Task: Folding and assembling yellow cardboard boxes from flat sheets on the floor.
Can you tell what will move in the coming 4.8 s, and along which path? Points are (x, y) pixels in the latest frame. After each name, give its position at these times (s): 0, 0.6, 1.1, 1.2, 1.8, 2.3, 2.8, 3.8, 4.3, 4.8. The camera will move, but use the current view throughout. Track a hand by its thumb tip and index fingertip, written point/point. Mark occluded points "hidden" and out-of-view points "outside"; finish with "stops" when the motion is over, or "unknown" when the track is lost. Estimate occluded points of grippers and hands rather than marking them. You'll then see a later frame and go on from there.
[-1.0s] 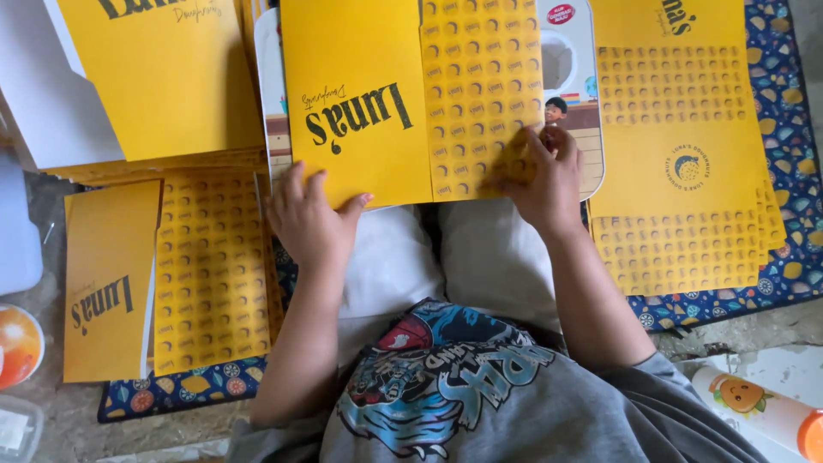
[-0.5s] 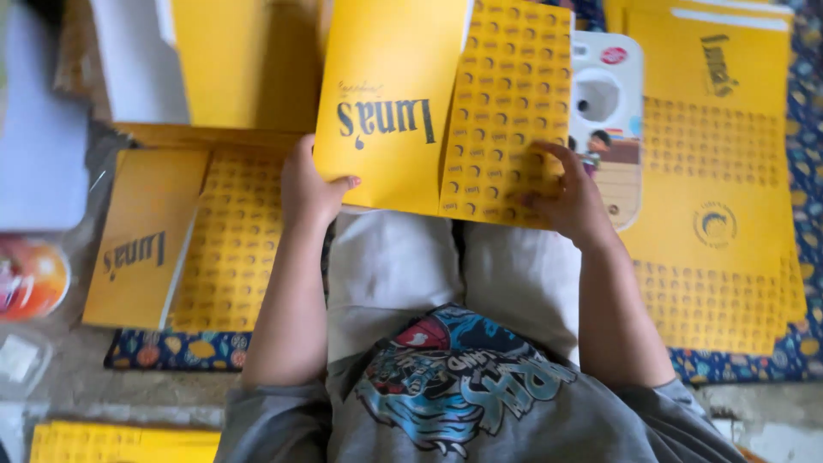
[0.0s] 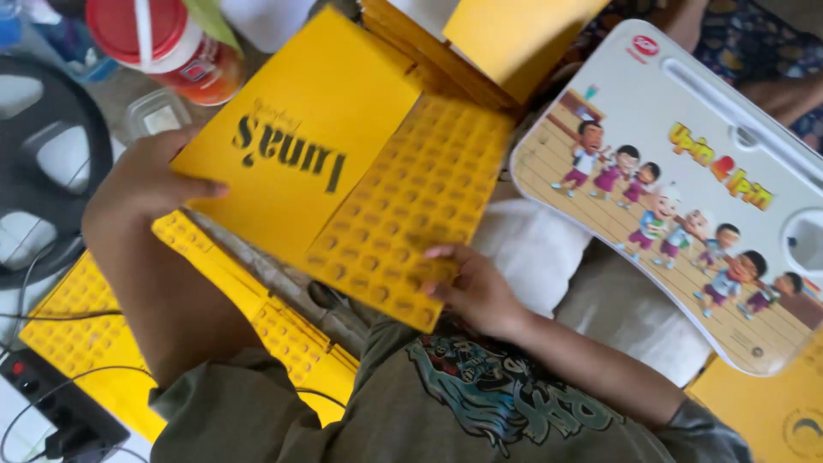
folded yellow Luna's box: (347, 170) (342, 133) (337, 134) (335, 135) (333, 139) (339, 144) stops
flat yellow and white cardboard sheet: (778, 414) (778, 414) (778, 414) (778, 414) (778, 414) (778, 414) (778, 414) (778, 414) (802, 374) (785, 376)
left hand: (210, 199)/(211, 141) (252, 130)/(211, 108) (265, 149)/(232, 126) (277, 152)/(252, 134) (292, 154)/(251, 153) (360, 83)/(327, 62) (645, 210)/(647, 148) outside/(803, 336) outside/(787, 320) outside/(792, 331)
right hand: (429, 292)/(426, 259) (367, 219)/(371, 198) (367, 220)/(367, 197) (369, 213)/(365, 197) (365, 240)/(362, 213) (436, 203)/(441, 150) (679, 251)/(749, 229) (808, 437)/outside (808, 447)/outside outside

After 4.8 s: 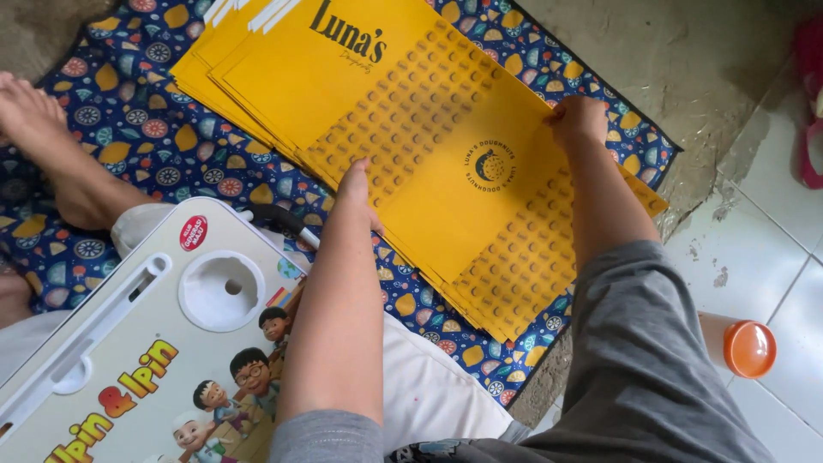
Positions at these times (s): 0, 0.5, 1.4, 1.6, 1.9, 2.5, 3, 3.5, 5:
flat yellow and white cardboard sheet: (437, 135) (461, 137) (246, 391) (239, 366) (199, 366) (189, 358) (173, 365) (156, 391) (99, 384)
left hand: (369, 150)/(364, 176) (414, 137)/(458, 139) outside outside outside outside outside outside outside
right hand: (546, 128)/(553, 117) (563, 136)/(553, 122) outside (387, 398)/(377, 404) (368, 388)/(347, 383) outside/(189, 424) outside/(153, 441) (303, 283)/(310, 240) (231, 403)/(227, 394)

